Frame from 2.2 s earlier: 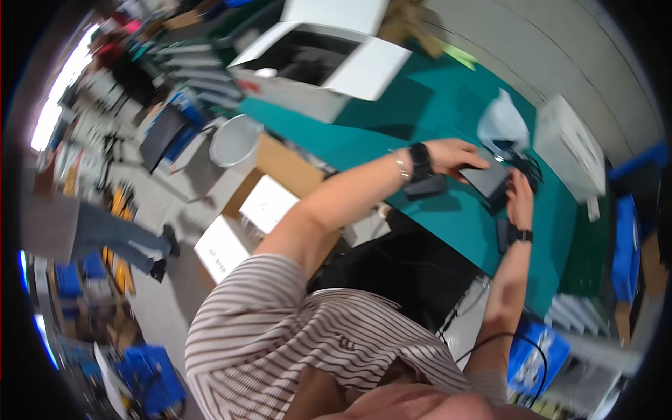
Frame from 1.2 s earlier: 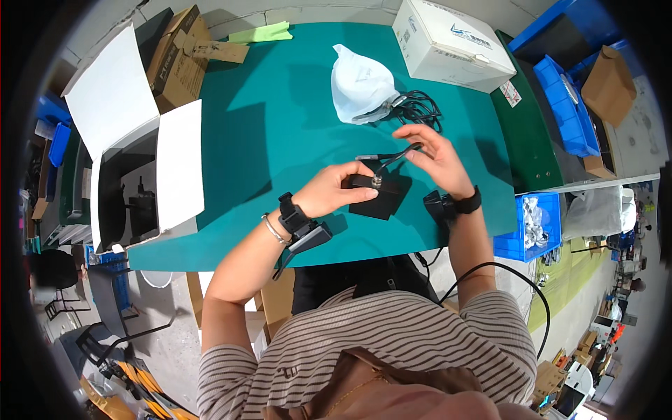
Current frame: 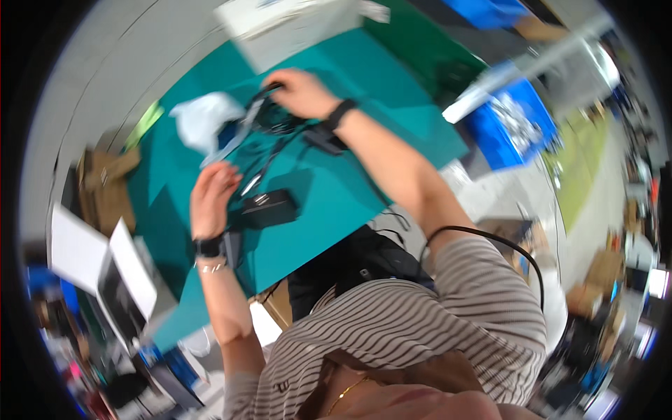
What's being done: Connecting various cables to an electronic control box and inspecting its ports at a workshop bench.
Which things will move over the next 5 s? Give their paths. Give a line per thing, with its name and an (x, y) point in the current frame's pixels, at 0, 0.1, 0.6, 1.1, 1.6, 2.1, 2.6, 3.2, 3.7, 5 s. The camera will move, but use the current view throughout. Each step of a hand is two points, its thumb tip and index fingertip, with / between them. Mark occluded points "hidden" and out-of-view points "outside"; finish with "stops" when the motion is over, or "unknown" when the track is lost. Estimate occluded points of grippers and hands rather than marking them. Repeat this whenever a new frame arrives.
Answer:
coiled black cable: (276, 111) (275, 113) (277, 109) (278, 107) (263, 115) (258, 116) (241, 140) (241, 140) (254, 120) (281, 102)
left hand: (221, 173)/(226, 165) (220, 174)/(223, 160) (222, 174)/(209, 150) (213, 169)/(202, 152) (219, 172)/(213, 156) (217, 171)/(209, 155) (217, 158)/(215, 152) (220, 163)/(223, 158) stops
right hand: (274, 95)/(267, 86) (275, 97)/(266, 89) (273, 85)/(266, 80) (294, 77)/(284, 78) (279, 93)/(264, 77) (272, 122)/(262, 108) (240, 116)/(233, 95) (274, 98)/(272, 89) (297, 111)/(280, 101) (327, 70)/(320, 69)

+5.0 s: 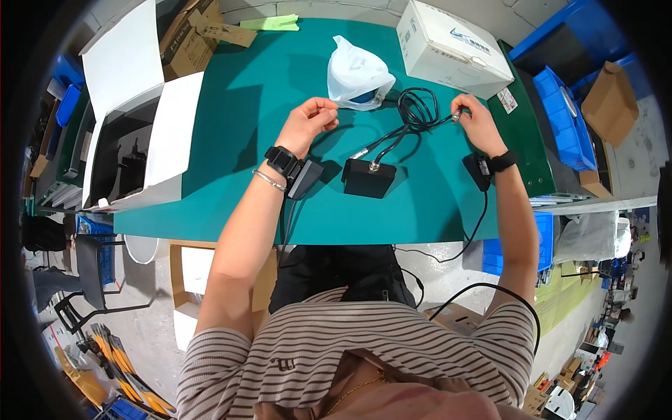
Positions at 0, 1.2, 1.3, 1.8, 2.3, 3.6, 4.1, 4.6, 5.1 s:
black control box with short cable: (369, 178) (369, 178) (369, 178) (369, 178) (369, 178) (369, 178) (369, 178) (369, 173) (361, 157)
coiled black cable: (418, 109) (401, 118) (401, 118) hidden hidden (416, 111) stops
white plastic bag: (357, 75) (358, 76) (357, 76) (353, 76) (342, 74) (261, 23) (235, 78) stops
left hand: (333, 109)/(336, 108) (344, 55)/(326, 52) (349, 55)/(332, 54) (337, 49)/(331, 55) (316, 41)/(311, 55) (231, 40)/(233, 37) (239, 114)/(229, 104) (369, 184)/(369, 152) (366, 159)/(360, 143)
right hand: (459, 114)/(456, 110) (381, 102)/(386, 77) (383, 104)/(387, 87) (382, 107)/(386, 96) (391, 110)/(393, 102) (420, 104)/(417, 86) (415, 155)/(411, 131) (398, 177)/(402, 144) (394, 89)/(383, 90)

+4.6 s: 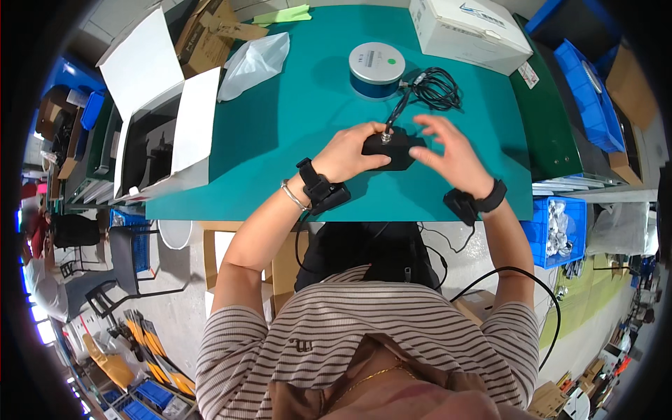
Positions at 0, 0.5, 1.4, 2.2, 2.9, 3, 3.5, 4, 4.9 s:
black control box with short cable: (386, 151) (378, 136) (369, 130) (374, 111) (365, 103) (364, 101) (358, 95) (357, 94) (362, 113)
left hand: (387, 162)/(386, 131) (382, 137)/(378, 122) (360, 106)/(372, 100) (364, 110)/(365, 96) (350, 101)/(353, 92) (341, 100)/(344, 94) (341, 101)/(341, 100) (339, 100)/(341, 100) (346, 103)/(350, 97)
right hand: (415, 154)/(418, 121) (404, 67)/(398, 69) (382, 143)/(376, 129) (401, 134)/(402, 107) (376, 282)/(371, 273) (360, 282)/(357, 274) (443, 339)/(436, 326) (442, 333)/(441, 331) (432, 272)/(435, 269)

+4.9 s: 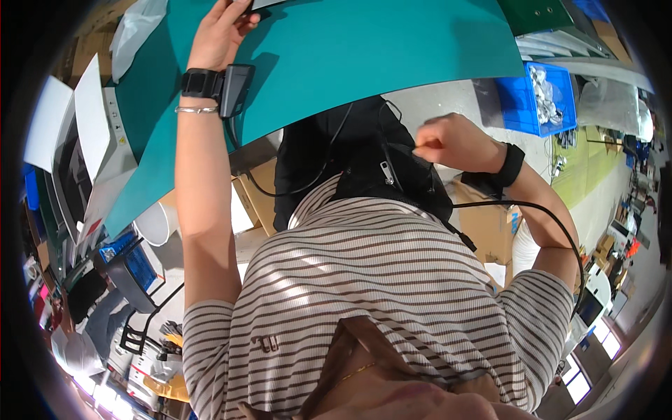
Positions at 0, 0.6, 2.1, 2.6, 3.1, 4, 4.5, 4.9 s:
black control box with short cable: (268, 2) hidden outside outside outside outside outside outside
left hand: outside outside (234, 2)/(241, 1) outside outside outside outside outside
right hand: (423, 155)/(425, 150) (420, 188)/(421, 180) (395, 191)/(392, 188) outside outside outside outside outside

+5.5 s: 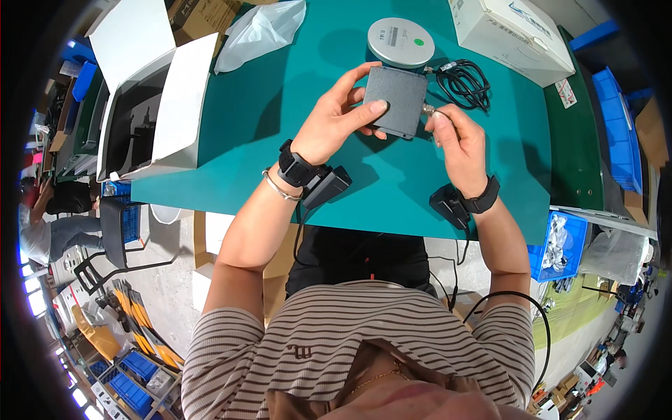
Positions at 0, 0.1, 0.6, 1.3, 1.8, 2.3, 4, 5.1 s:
black control box with short cable: (395, 102) (396, 100) (406, 101) (408, 97) (408, 98) (396, 95) (381, 122) (387, 117)
left hand: (385, 106)/(378, 68) (393, 121)/(380, 63) (390, 136)/(378, 62) (381, 110)/(384, 80) (379, 113)/(379, 82) (385, 110)/(373, 66) (366, 142)/(390, 87) (376, 132)/(392, 79)
right hand: (436, 116)/(432, 126) (434, 116)/(431, 126) (450, 108)/(437, 120) (458, 103)/(441, 118) (457, 103)/(440, 117) (458, 110)/(437, 123) (421, 158)/(420, 159) (411, 150)/(434, 117)

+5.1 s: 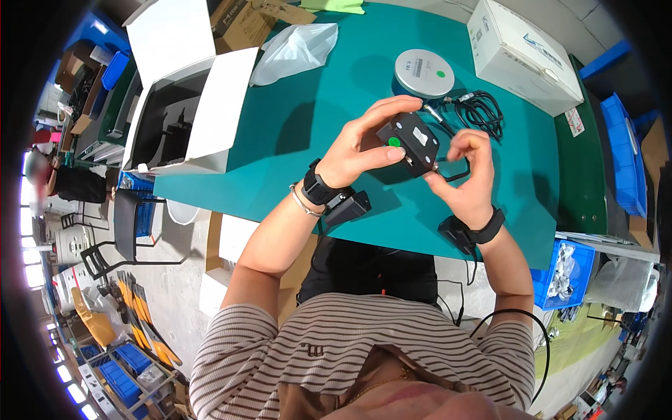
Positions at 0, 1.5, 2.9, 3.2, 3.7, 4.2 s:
black control box with short cable: (410, 143) (418, 148) (376, 120) (382, 120) (388, 131) (385, 137)
left hand: (400, 156)/(416, 108) (404, 134)/(417, 123) (372, 114)/(360, 105) (374, 114)/(356, 107) (376, 124)/(363, 118) (383, 106)/(389, 107)
right hand: (428, 174)/(450, 145) (431, 169)/(438, 144) (458, 149)/(456, 135) (487, 115)/(485, 101) (496, 108)/(498, 101) (527, 137)/(514, 121)

